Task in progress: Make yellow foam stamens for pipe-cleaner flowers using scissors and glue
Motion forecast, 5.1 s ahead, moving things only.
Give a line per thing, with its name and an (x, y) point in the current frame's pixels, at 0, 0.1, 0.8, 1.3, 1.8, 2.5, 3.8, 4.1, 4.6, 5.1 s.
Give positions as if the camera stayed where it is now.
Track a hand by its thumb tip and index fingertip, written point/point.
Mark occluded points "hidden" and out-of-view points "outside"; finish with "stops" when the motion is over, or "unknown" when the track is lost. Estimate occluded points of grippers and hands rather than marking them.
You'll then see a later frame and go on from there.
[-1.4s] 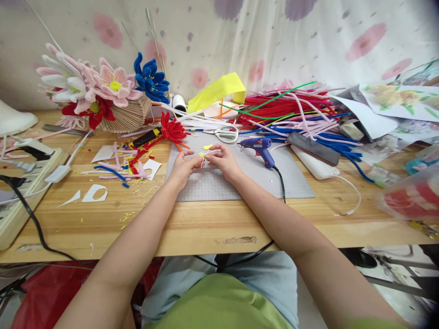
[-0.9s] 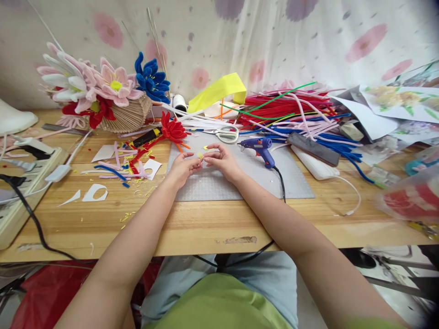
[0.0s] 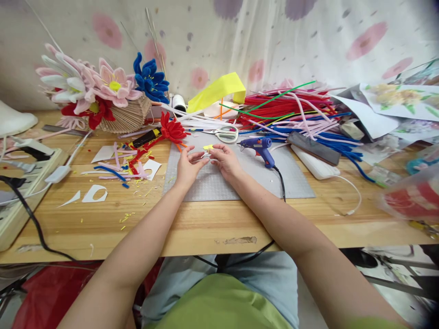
left hand: (209, 160)/(195, 148) (210, 158)/(196, 144) (201, 155)/(189, 146) (200, 156)/(196, 149) (166, 144)/(155, 143) (201, 157)/(192, 148) (201, 156)/(189, 153) (202, 154)/(192, 153) (198, 155)/(181, 152) (201, 155)/(184, 153)
right hand: (209, 150)/(214, 147) (207, 150)/(212, 149) (204, 154)/(207, 146) (206, 154)/(212, 147) (210, 152)/(217, 146) (204, 155)/(211, 148) (198, 162)/(205, 153) (200, 161)/(206, 153) (206, 158)/(207, 152) (202, 160)/(205, 152)

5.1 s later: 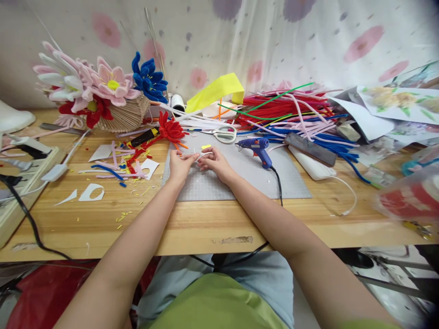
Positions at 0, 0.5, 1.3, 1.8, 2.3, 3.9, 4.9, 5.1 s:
rolled yellow foam stamen: (199, 156) (199, 157) (202, 157) (201, 157) (201, 155) (197, 147) (201, 134) hidden
left hand: (198, 154)/(182, 153) (199, 154)/(184, 152) (202, 156)/(188, 150) (199, 155)/(184, 150) (200, 154)/(191, 150) (201, 150)/(187, 128) (201, 137)/(198, 119) (195, 143)/(194, 130)
right hand: (200, 160)/(203, 152) (195, 162)/(201, 152) (197, 164)/(202, 153) (196, 166)/(201, 152) (198, 163)/(204, 152) (219, 150)/(222, 144) (221, 150)/(223, 145) (220, 149)/(220, 148)

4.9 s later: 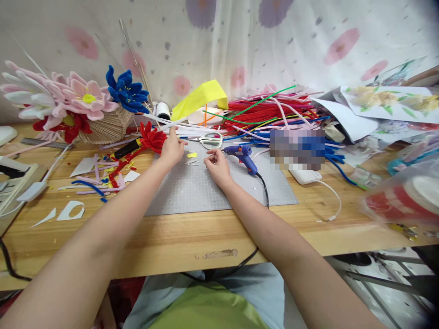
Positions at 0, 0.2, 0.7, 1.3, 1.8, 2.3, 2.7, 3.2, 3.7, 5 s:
fringed yellow foam strip: hidden hidden (191, 156) (191, 156) (191, 156) (191, 157) (183, 171) (184, 177) stops
left hand: (185, 147)/(181, 128) (179, 153)/(177, 141) (168, 159)/(163, 151) (166, 164)/(162, 149) (167, 164)/(165, 151) (167, 165)/(166, 153) (174, 162)/(170, 157) (184, 177)/(177, 167) (184, 177)/(185, 165) (190, 162)/(191, 148)
right hand: (205, 160)/(207, 154) (204, 158)/(204, 157) (201, 159)/(203, 152) (196, 153)/(198, 145) (197, 153)/(199, 144) (195, 153)/(197, 145) (186, 166)/(188, 156) (192, 164)/(193, 158) (196, 164)/(193, 154) (197, 160)/(196, 149)

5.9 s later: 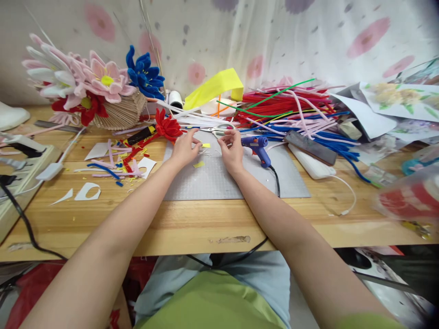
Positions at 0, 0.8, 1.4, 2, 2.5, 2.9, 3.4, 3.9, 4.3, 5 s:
blue hot glue gun: (257, 145) (257, 145) (257, 145) (257, 145) (231, 150) (222, 153) (221, 153) (224, 152) (256, 138) (258, 144)
short thin white stick: (202, 146) (203, 151) (195, 158) (191, 156) (193, 158) (195, 158) (195, 158) (194, 158) (194, 158) (190, 155)
left hand: (200, 146)/(200, 130) (202, 152)/(199, 142) (196, 160)/(192, 150) (191, 159)/(187, 150) (193, 160)/(189, 150) (194, 161)/(190, 150) (194, 161)/(190, 151) (194, 161)/(190, 150) (193, 159)/(190, 149) (190, 156)/(186, 147)
right hand: (218, 139)/(224, 133) (206, 151)/(209, 143) (220, 135)/(221, 134) (250, 152)/(253, 145) (223, 155)/(228, 160) (216, 160)/(217, 158) (215, 161)/(216, 157) (217, 159)/(220, 157) (245, 143)/(247, 148) (258, 136)/(272, 125)

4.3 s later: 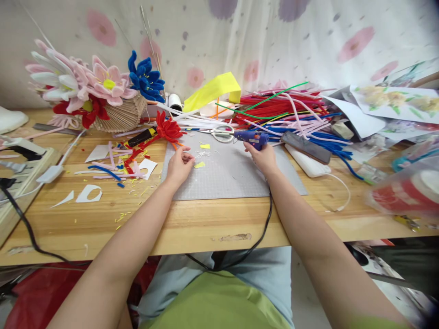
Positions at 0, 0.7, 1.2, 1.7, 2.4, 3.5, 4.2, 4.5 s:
left hand: (193, 160)/(190, 150) (190, 157)/(187, 148) (189, 156)/(185, 147) (195, 159)/(192, 148) (198, 168)/(202, 152) (199, 169)/(201, 152) (200, 162)/(194, 149) (199, 161)/(193, 149)
right hand: (243, 143)/(245, 149) (256, 137)/(269, 126) (203, 165)/(200, 155) (213, 159)/(209, 149) (211, 160)/(201, 154) (209, 161)/(199, 154) (201, 164)/(203, 146) (202, 164)/(205, 146)

